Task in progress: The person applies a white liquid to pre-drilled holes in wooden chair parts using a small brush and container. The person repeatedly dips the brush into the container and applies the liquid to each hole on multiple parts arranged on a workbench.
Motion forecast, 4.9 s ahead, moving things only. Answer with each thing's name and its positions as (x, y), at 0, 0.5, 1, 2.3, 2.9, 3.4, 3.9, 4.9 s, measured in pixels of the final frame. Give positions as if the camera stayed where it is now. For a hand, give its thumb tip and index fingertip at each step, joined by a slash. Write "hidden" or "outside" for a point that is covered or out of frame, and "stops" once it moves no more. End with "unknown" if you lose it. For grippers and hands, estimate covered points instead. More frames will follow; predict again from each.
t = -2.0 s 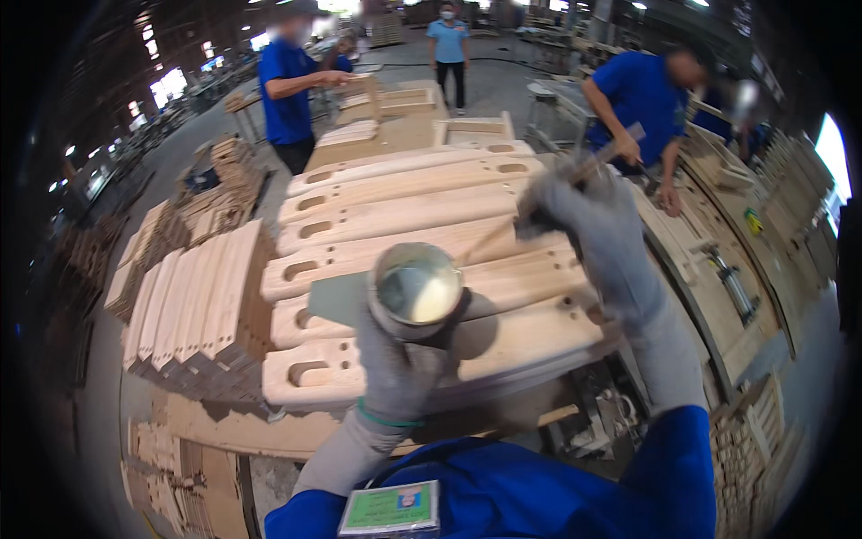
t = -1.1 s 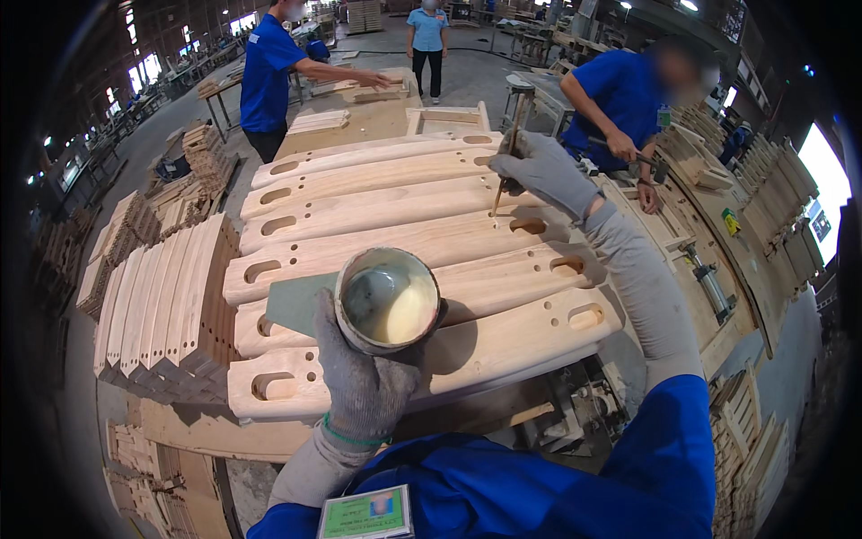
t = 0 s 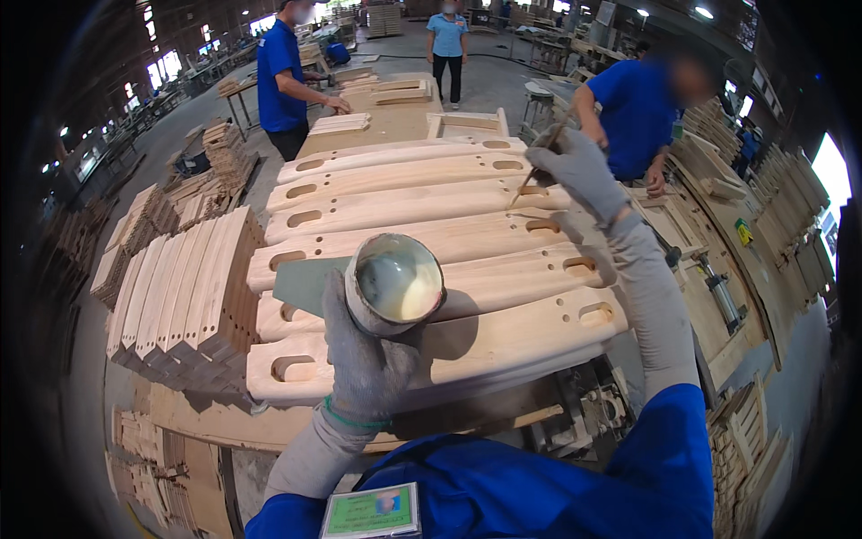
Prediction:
round glue cup with green flap: (395, 283) (323, 291) (261, 290) (245, 268) (241, 269) (214, 264) (207, 274) (239, 265)
thin wooden-handled brush: (536, 164) (454, 287) (396, 382) (341, 143) (334, 152) (288, 164) (257, 287) (312, 172)
left hand: (384, 295)/(371, 258) (349, 316)/(256, 283) (220, 303)/(229, 261) (205, 269)/(236, 247) (201, 270)/(234, 245) (182, 272)/(207, 240) (168, 296)/(188, 252) (204, 269)/(231, 243)
right hand: (532, 151)/(536, 151) (429, 305)/(427, 288) (385, 399)/(380, 388) (323, 139)/(344, 146) (319, 156)/(338, 158) (277, 156)/(286, 155) (255, 307)/(247, 278) (290, 180)/(316, 181)

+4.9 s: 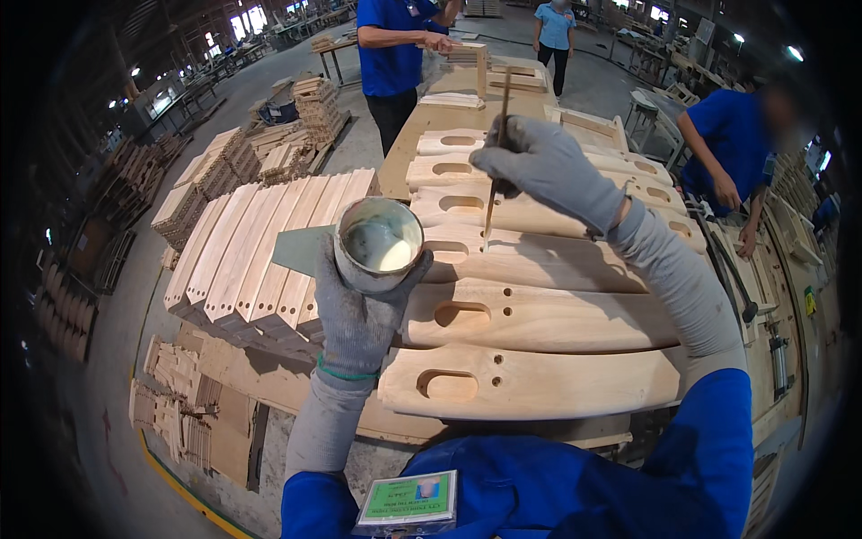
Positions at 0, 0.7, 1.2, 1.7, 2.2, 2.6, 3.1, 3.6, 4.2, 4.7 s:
round glue cup with green flap: (379, 243) (380, 245) (375, 248) (328, 265) (366, 269) (383, 272) (383, 274) (385, 276) (388, 280) (380, 275)
thin wooden-handled brush: (497, 158) (489, 177) (531, 143) (516, 354) (528, 321) (541, 217) (515, 213) (519, 220) (521, 213) (455, 252)
left hand: (330, 240)/(370, 215) (327, 245)/(372, 217) (402, 277)/(353, 224) (263, 293)/(283, 232) (297, 281)/(328, 225) (324, 264)/(373, 237) (332, 268)/(375, 239) (372, 282)/(376, 246) (418, 292)/(380, 241) (430, 306)/(367, 248)
right hand: (474, 161)/(494, 167) (471, 195)/(488, 193) (503, 150)/(501, 154) (504, 356)/(491, 350) (553, 339)/(543, 308) (517, 243)/(531, 231) (505, 231)/(495, 220) (501, 245)/(511, 236) (505, 249)/(504, 226) (469, 277)/(478, 258)

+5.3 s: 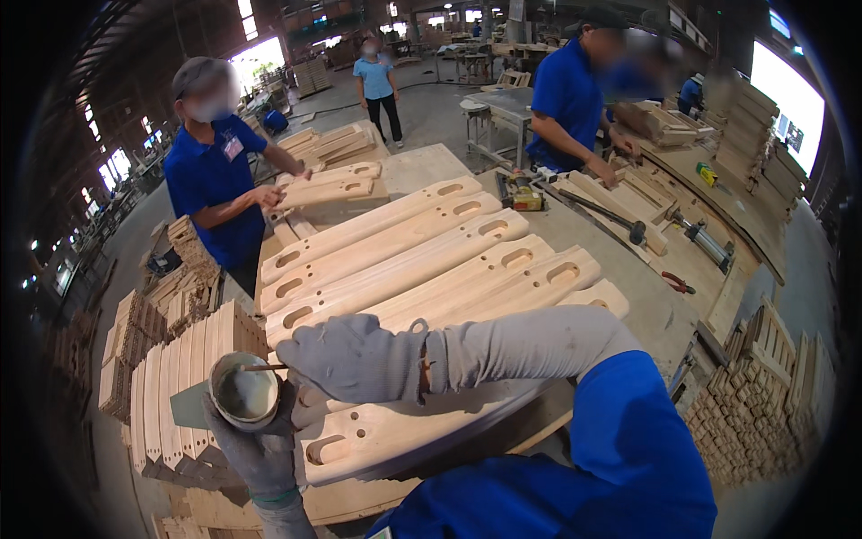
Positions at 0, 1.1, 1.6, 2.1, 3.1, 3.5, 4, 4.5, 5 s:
round glue cup with green flap: (245, 391) (252, 387) (259, 389) (325, 368) (285, 383) (263, 401) (263, 425) (282, 422) (269, 407)
thin wooden-handled brush: (273, 367) (322, 319) (359, 280) (414, 274) (386, 286) (306, 379) (396, 453) (412, 477) (330, 360)
left hand: (288, 401)/(228, 374) (249, 396)/(234, 370) (276, 406)/(238, 374) (325, 392)/(315, 360) (285, 405)/(279, 370) (217, 408)/(242, 370) (215, 443)/(227, 395) (234, 441)/(248, 396) (286, 423)/(244, 395)
right hand: (307, 372)/(305, 354) (322, 342)/(316, 330) (346, 321)/(340, 299) (401, 274)/(406, 266) (383, 269)/(387, 261) (292, 395)/(286, 375) (400, 466)/(391, 465) (402, 486)/(407, 479) (333, 397)/(321, 384)

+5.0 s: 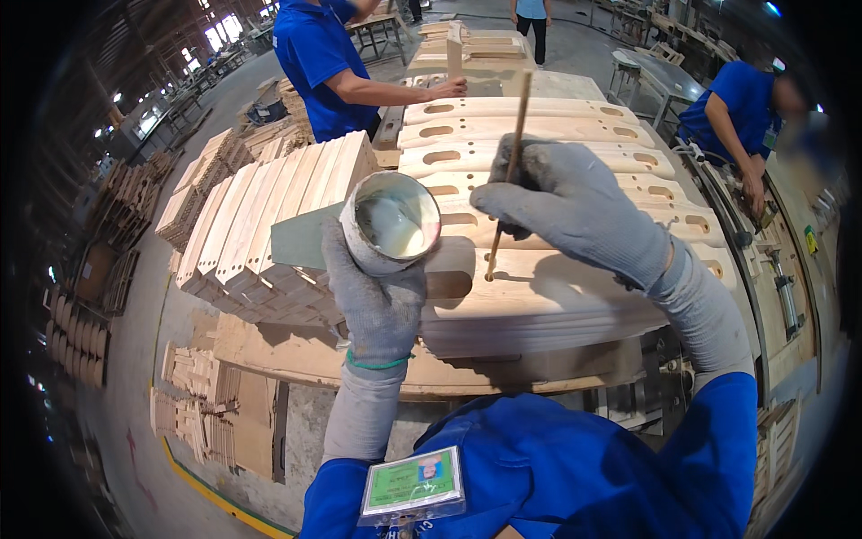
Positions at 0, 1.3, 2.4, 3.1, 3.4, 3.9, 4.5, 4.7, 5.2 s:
round glue cup with green flap: (391, 222) (388, 226) (604, 225) (625, 221) (621, 222) (620, 216) (628, 221) (648, 240) (629, 236)
thin wooden-handled brush: (509, 177) (484, 177) (727, 291) (706, 165) (697, 151) (681, 149) (757, 185) (758, 282) (724, 305)
left hand: (405, 244)/(363, 204) (419, 252)/(354, 214) (597, 240)/(565, 195) (648, 253)/(610, 199) (633, 259)/(608, 202) (633, 230)/(614, 191) (640, 247)/(616, 190) (647, 270)/(613, 197) (639, 268)/(592, 205)
right hand: (494, 217)/(485, 200) (484, 210)/(473, 201) (730, 303)/(732, 292) (696, 166)/(698, 169) (687, 155)/(686, 154) (675, 161)/(677, 162) (754, 198)/(745, 188) (749, 284)/(759, 268) (728, 307)/(734, 302)

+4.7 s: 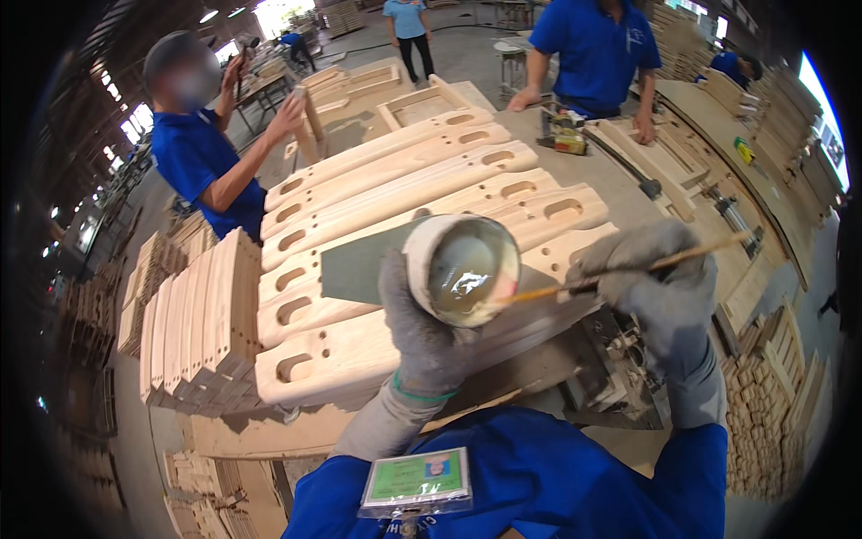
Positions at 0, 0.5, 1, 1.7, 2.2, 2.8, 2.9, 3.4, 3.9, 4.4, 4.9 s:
round glue cup with green flap: (462, 269) (447, 270) (433, 251) (434, 254) (426, 256) (250, 432) (220, 461) (162, 493) (142, 452) (134, 405) (138, 390)
thin wooden-handled brush: (620, 271) (582, 311) (589, 181) (554, 169) (555, 213) (298, 426) (254, 443) (186, 503) (154, 470) (110, 366) (121, 369)
left hand: (479, 297)/(398, 245) (479, 294)/(385, 260) (461, 260)/(416, 229) (469, 270)/(415, 238) (384, 261)/(417, 236) (201, 436)/(222, 394) (183, 468)/(194, 430) (154, 512)/(147, 484) (136, 468)/(136, 448) (124, 412)/(126, 394) (129, 391)/(132, 377)
right hand: (603, 279)/(617, 252) (588, 311)/(598, 302) (572, 201)/(570, 192) (541, 188)/(554, 184) (553, 196)/(562, 193) (288, 427)/(274, 421) (250, 451)/(236, 444) (196, 512)/(185, 505) (158, 475)/(153, 470) (104, 369)/(116, 366) (119, 378)/(129, 374)

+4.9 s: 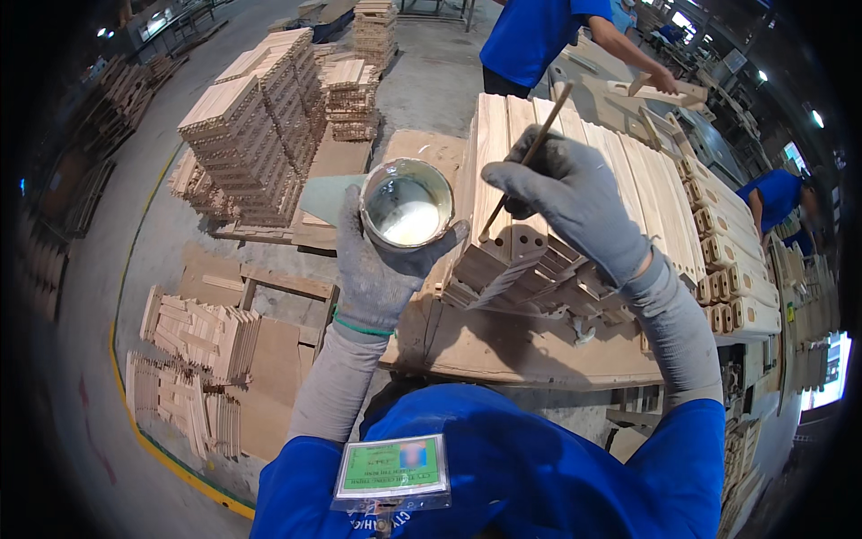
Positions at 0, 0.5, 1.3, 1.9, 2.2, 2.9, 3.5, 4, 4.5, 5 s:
round glue cup with green flap: (405, 206) (409, 206) (404, 218) (402, 198) (417, 198) (421, 203) (422, 207) (409, 210) (423, 204) (419, 194)
thin wooden-handled brush: (527, 159) (546, 174) (540, 227) (573, 180) (585, 168) (596, 178) (608, 182) (577, 345) (612, 199) (603, 174)
left hand: (354, 193)/(403, 171) (351, 190)/(411, 168) (328, 199)/(393, 167) (349, 203)/(373, 167) (354, 185)/(401, 164) (359, 187)/(405, 167) (358, 188)/(399, 159) (332, 224)/(380, 160) (353, 197)/(397, 157) (363, 181)/(406, 161)
right hand: (497, 169)/(512, 178) (516, 179)/(530, 189) (541, 227)/(550, 211) (583, 156)/(578, 161) (559, 166)/(567, 180) (568, 187)/(572, 191) (592, 175)/(590, 182) (551, 372)/(560, 348) (639, 184)/(625, 186) (588, 170)/(596, 180)

